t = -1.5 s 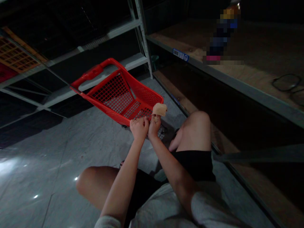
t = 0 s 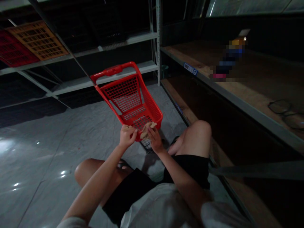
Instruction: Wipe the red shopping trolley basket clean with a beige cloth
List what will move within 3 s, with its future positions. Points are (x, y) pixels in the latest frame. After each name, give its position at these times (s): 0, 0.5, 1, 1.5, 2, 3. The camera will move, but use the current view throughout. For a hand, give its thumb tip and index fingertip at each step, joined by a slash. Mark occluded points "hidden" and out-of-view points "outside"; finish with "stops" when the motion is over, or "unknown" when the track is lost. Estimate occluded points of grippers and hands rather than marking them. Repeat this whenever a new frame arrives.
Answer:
red shopping trolley: (132, 103) (124, 107) (121, 108) (118, 108) (118, 107) (120, 105)
beige cloth: (148, 129) (138, 140) (135, 147) (133, 115) (134, 129) (127, 114)
left hand: (137, 130)/(135, 137) (123, 132)/(122, 139) (123, 132)/(128, 129) (114, 133)/(120, 130) (123, 130)/(128, 134) (122, 125)/(121, 125)
right hand: (151, 137)/(145, 131) (142, 134)/(139, 133) (132, 142)/(130, 138) (134, 112)/(131, 113) (131, 124)/(131, 126) (127, 112)/(126, 114)

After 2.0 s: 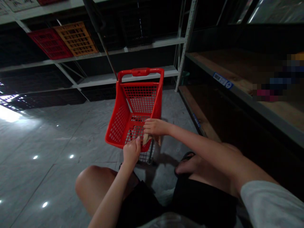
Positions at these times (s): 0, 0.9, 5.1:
red shopping trolley: (136, 111) (138, 110) (150, 116)
beige cloth: (148, 137) (144, 119) (159, 136)
left hand: (138, 138)/(141, 142) (136, 130)/(135, 129) (132, 137)/(129, 143)
right hand: (146, 132)/(145, 134) (144, 118)/(142, 120) (157, 137)/(158, 136)

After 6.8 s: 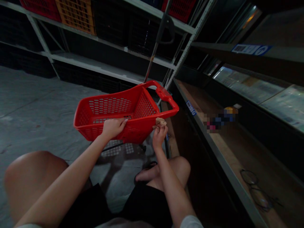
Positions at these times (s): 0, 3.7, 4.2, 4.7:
red shopping trolley: (123, 116) (133, 114) (139, 117) (146, 118)
beige cloth: (160, 123) (134, 122) (129, 138) (135, 148)
left hand: (127, 120)/(123, 123) (100, 124)/(96, 131) (112, 128)/(108, 136) (127, 132)/(124, 138)
right hand: (160, 126)/(159, 124) (128, 130)/(127, 127) (133, 136)/(134, 132) (133, 150)/(133, 145)

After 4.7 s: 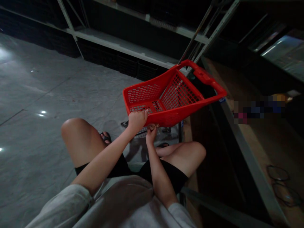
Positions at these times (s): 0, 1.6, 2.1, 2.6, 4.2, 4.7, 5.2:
red shopping trolley: (166, 99) (166, 100) (164, 103) (168, 102) hidden (145, 97) (147, 100)
beige cloth: (152, 127) (123, 118) (128, 124) (135, 124) (145, 117) (135, 118) (128, 110)
left hand: (148, 111)/(143, 116) (131, 120)/(126, 113) (127, 120)/(127, 116) (139, 118)/(140, 114) (136, 112)/(136, 101) (140, 121)/(133, 112) (128, 109)/(124, 102)
right hand: (151, 128)/(150, 124) (136, 124)/(132, 124) (131, 111)/(137, 105) (143, 107)/(144, 103) unknown

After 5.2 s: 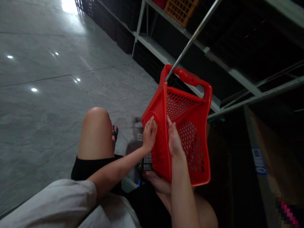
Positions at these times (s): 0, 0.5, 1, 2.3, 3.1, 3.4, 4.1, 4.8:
red shopping trolley: (182, 129) (183, 135) (184, 135) (182, 131) (179, 126) (180, 128) (174, 119) (171, 115)
beige cloth: (154, 125) (156, 102) (157, 92) (158, 109) (163, 139) (166, 108) (162, 120) (176, 158)
left hand: (155, 124)/(154, 115) (157, 107)/(157, 101) (158, 96)/(157, 95) (156, 112)/(157, 111) (160, 140)/(164, 138) (169, 110)/(169, 107) (162, 118)/(162, 117) (172, 160)/(183, 144)

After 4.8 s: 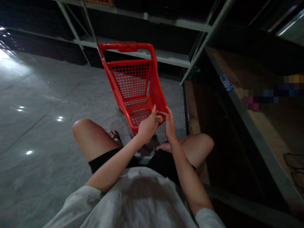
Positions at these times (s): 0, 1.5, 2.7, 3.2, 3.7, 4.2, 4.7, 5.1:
red shopping trolley: (135, 90) (135, 88) (143, 86) (151, 87) (156, 89) (161, 91) (157, 91) (158, 92)
beige cloth: (159, 118) (151, 100) hidden (174, 86) (161, 97) (168, 100) (196, 94) (181, 108)
left hand: (157, 122)/(157, 105) (126, 118)/(121, 121) (134, 109)/(131, 109) (136, 105)/(133, 106) (147, 102)/(143, 102) (149, 102)/(145, 103) (144, 104)/(140, 104) (146, 104)/(142, 105)
right hand: (167, 114)/(164, 108) (150, 99)/(147, 99) (140, 106)/(134, 102) (174, 87)/(171, 86) (165, 98)/(162, 95) (169, 102)/(170, 98) (197, 99)/(196, 95) (184, 111)/(184, 107)

